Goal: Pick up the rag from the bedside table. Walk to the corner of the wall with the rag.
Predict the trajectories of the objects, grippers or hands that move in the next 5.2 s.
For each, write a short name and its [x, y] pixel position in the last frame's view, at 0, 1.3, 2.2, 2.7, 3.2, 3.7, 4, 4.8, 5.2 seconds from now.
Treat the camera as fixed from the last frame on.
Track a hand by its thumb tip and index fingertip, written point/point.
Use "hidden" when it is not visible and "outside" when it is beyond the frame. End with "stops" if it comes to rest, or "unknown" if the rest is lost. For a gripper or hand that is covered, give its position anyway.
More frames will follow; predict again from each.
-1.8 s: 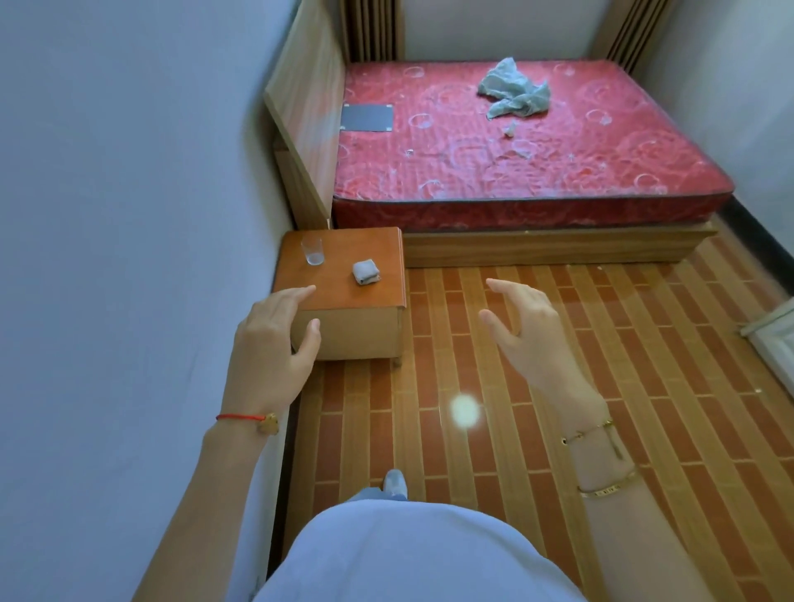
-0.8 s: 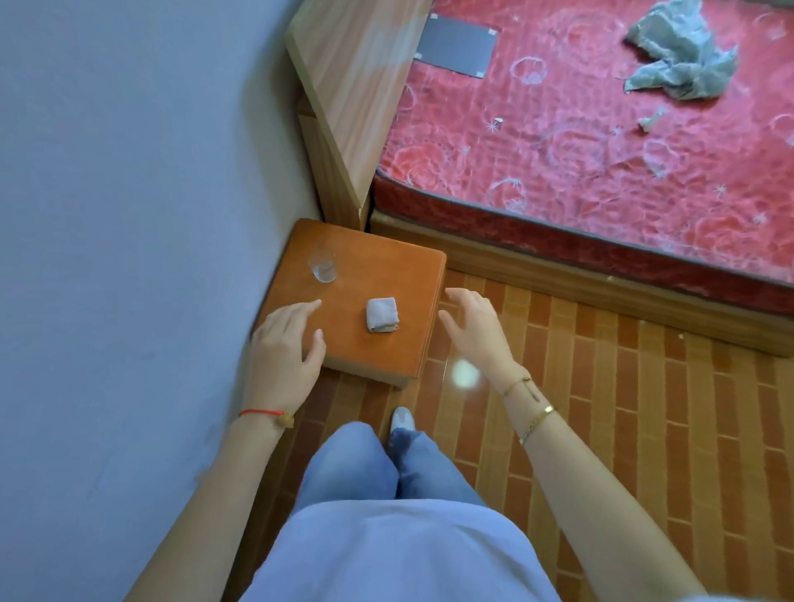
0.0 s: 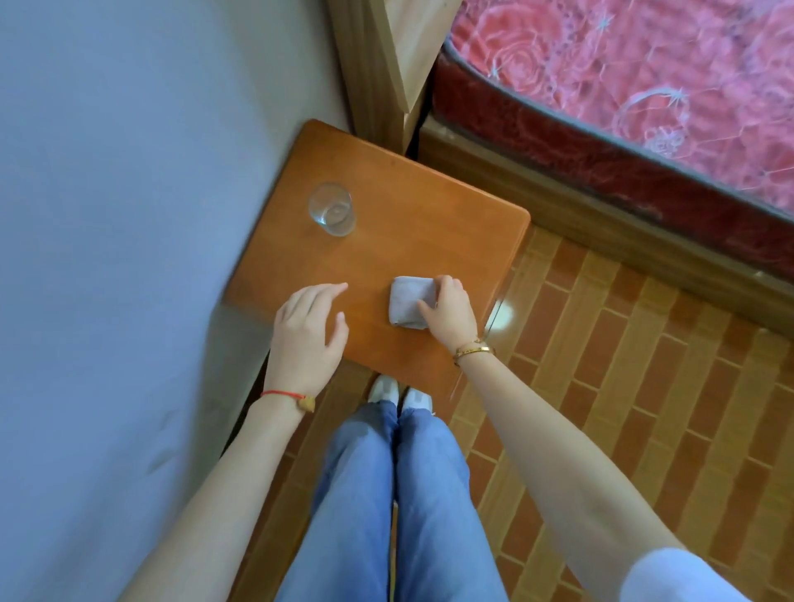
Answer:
folded gray rag: [412, 302] [448, 292] outside outside hidden outside outside outside outside
left hand: [335, 315]/[342, 288] [352, 306]/[354, 273] [494, 508]/[558, 427] outside unknown
right hand: [421, 300]/[436, 282] [449, 292]/[457, 289] outside unknown

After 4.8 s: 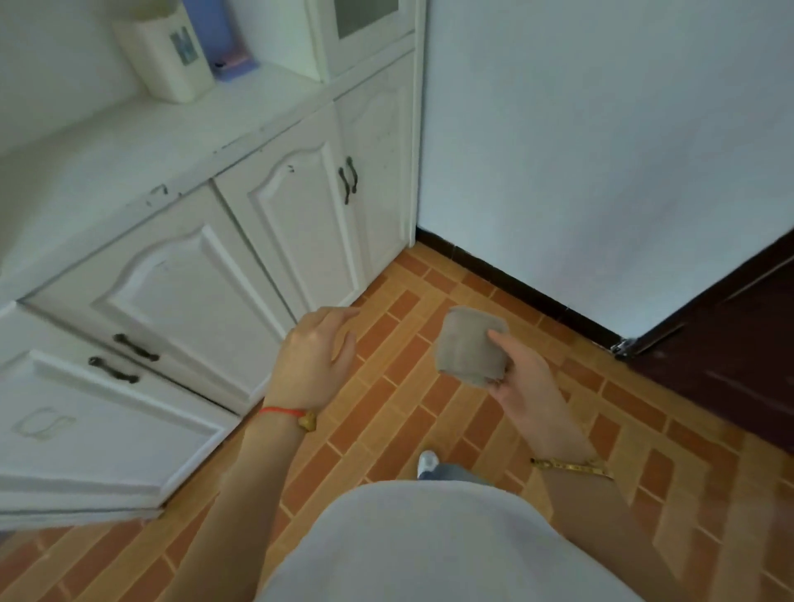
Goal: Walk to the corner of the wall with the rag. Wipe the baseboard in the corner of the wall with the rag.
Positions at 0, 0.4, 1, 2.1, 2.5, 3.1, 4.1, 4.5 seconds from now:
folded gray rag: [471, 345] [486, 239] [472, 131] [470, 155] [443, 214] [430, 238] [417, 231] [423, 236]
left hand: [347, 334]/[353, 316] [386, 228]/[391, 219] [391, 117]/[395, 110] [421, 157]/[418, 158] [415, 230]/[414, 230] [409, 274]/[407, 267] stops
right hand: [485, 334]/[478, 329] [495, 226]/[492, 230] [480, 119]/[479, 131] [473, 146]/[472, 159] [444, 212]/[444, 215] [430, 239]/[428, 235] [420, 238]/[419, 237] [429, 241]/[427, 241]

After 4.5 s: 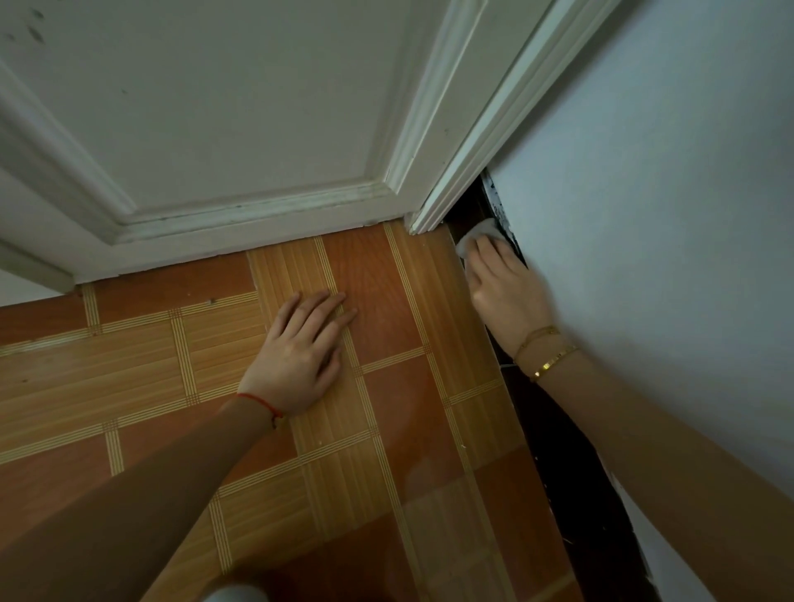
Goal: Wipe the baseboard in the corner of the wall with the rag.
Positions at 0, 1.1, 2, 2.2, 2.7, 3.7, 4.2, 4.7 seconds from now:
folded gray rag: [481, 240] [475, 240] [481, 236] [475, 202] [493, 277] [485, 276] [472, 207] [497, 285]
right hand: [487, 273]/[481, 262] [484, 275]/[480, 263] [487, 267]/[483, 257] [465, 234]/[466, 228] [499, 320]/[494, 312] [490, 310]/[484, 307] [466, 238]/[468, 235] [501, 317]/[497, 314]

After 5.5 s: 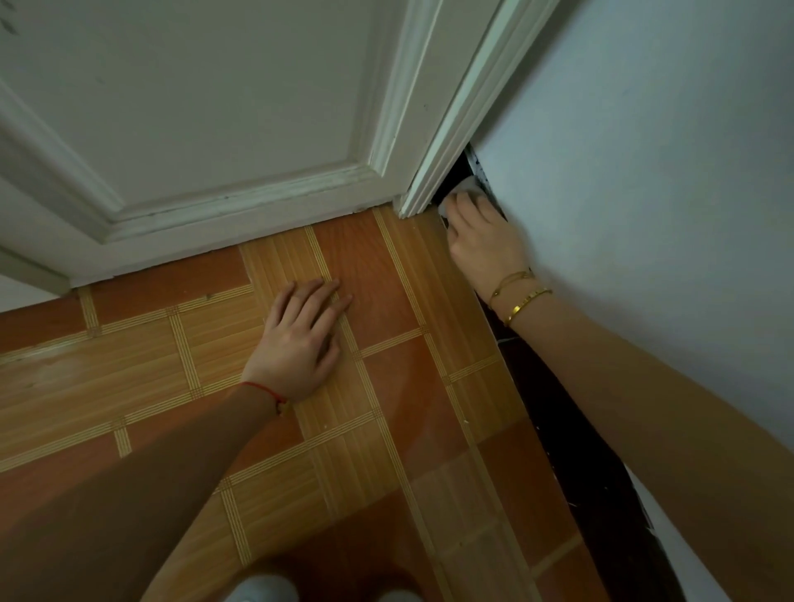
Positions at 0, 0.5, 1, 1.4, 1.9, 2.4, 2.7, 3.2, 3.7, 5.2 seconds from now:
folded gray rag: [462, 197] [510, 321] [497, 252] [512, 288] [460, 188] [468, 234] [489, 295] [459, 191] [507, 324] [468, 202]
left hand: [337, 334]/[345, 296] [338, 336]/[344, 296] [337, 335]/[344, 296] [336, 336]/[345, 296] [337, 335]/[344, 294] [338, 333]/[344, 295] [338, 336]/[344, 296] [335, 333]/[344, 295] [349, 340]/[350, 299] [372, 359]/[372, 315]
right hand: [457, 230]/[460, 229] [527, 365]/[523, 357] [509, 297]/[504, 287] [524, 341]/[516, 322] [454, 222]/[457, 217] [472, 266]/[468, 268] [505, 344]/[496, 332] [460, 228]/[463, 226] [522, 376]/[513, 360] [458, 233]/[463, 228]

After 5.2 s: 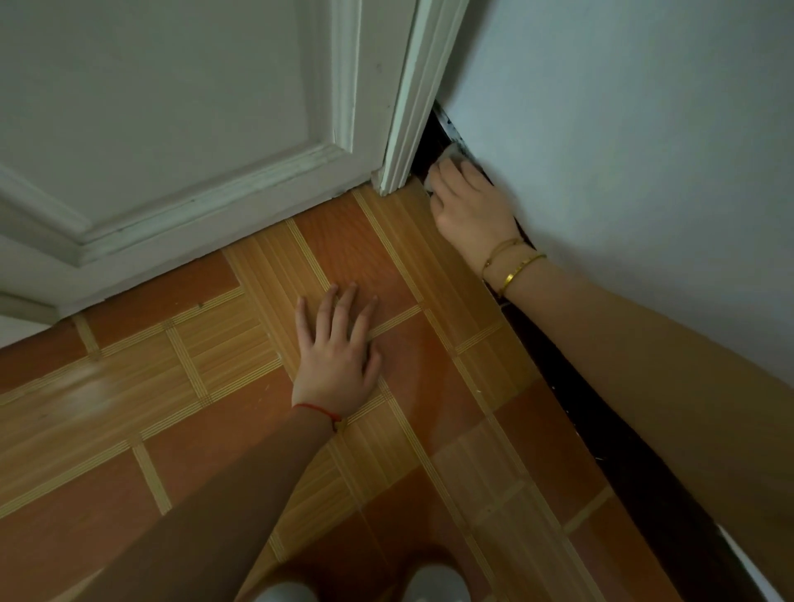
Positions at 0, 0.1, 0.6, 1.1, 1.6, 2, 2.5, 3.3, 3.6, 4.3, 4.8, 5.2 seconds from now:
folded gray rag: [448, 165] [438, 154] [477, 224] [443, 160] [481, 222] [535, 318] [519, 281] [463, 198] [436, 150] [528, 313] [509, 265] [560, 356]
left hand: [374, 342]/[368, 297] [374, 342]/[368, 297] [374, 343]/[369, 300] [375, 342]/[369, 297] [374, 342]/[368, 299] [375, 343]/[375, 307] [385, 350]/[383, 316] [386, 349]/[383, 316] [388, 351]/[383, 316] [386, 351]/[384, 318] [418, 369]/[418, 335] [422, 376]/[419, 338]
right hand: [443, 199]/[448, 194] [433, 195]/[439, 187] [480, 254]/[472, 247] [438, 210]/[438, 193] [487, 256]/[482, 241] [548, 358]/[536, 336] [522, 321]/[515, 308] [469, 238]/[464, 228] [426, 190]/[432, 191] [541, 345]/[526, 329] [512, 301]/[506, 289] [573, 393]/[557, 374]

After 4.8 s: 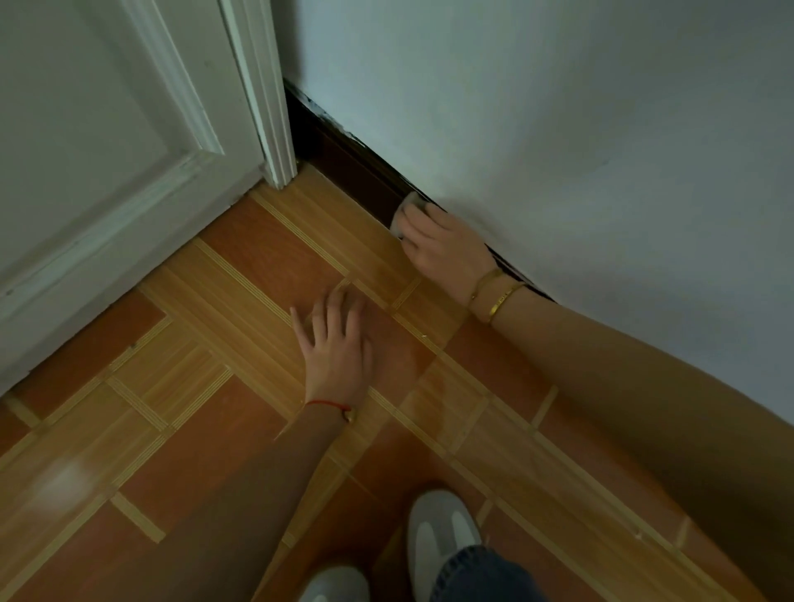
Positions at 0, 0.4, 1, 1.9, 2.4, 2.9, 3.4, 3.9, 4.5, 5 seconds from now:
folded gray rag: [409, 212] [478, 278] [435, 231] [418, 222] [499, 307] [493, 294] [503, 290] [511, 305] [422, 215] [545, 340]
left hand: [362, 333]/[355, 303] [369, 338]/[357, 306] [369, 338]/[358, 307] [373, 336]/[361, 303] [372, 336]/[361, 303] [373, 336]/[362, 302] [373, 337]/[361, 307] [388, 346]/[370, 315] stops
right hand: [423, 244]/[415, 235] [497, 304]/[482, 294] [442, 257]/[434, 251] [423, 261]/[422, 261] [515, 338]/[503, 323] [506, 321]/[492, 313] [517, 310]/[504, 303] [527, 325]/[514, 319] [431, 254]/[426, 258] [564, 365]/[544, 354]

